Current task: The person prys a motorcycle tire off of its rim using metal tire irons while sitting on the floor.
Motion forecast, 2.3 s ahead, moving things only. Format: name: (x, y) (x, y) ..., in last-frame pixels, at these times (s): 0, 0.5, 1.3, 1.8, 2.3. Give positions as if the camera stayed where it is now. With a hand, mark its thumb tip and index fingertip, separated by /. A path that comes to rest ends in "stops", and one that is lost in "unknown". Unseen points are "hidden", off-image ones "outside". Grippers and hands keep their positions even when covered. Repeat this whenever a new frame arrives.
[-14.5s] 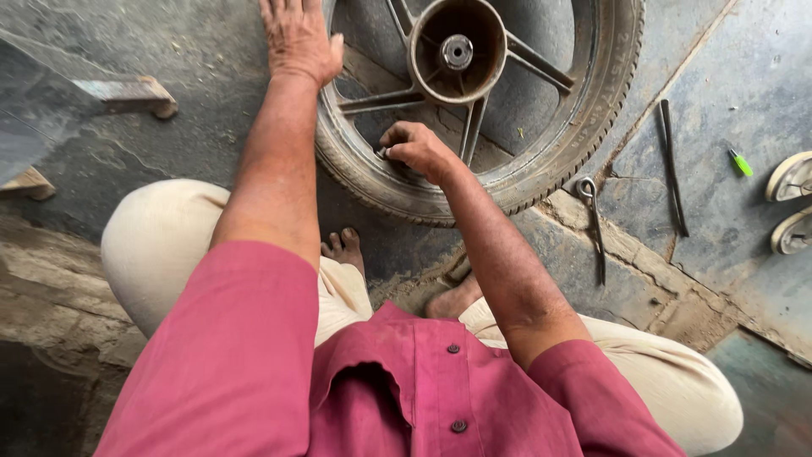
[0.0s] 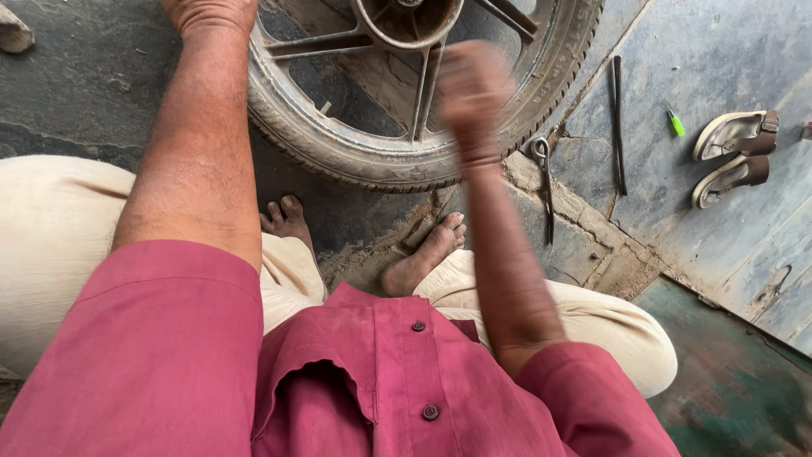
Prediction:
motorcycle wheel with tire and open drum hub: hidden outside outside outside (402, 21)
right hand: (457, 69)/(455, 61) (286, 169)/(320, 86) (285, 168)/(318, 83) (350, 141)/(375, 113) (365, 154)/(383, 127)

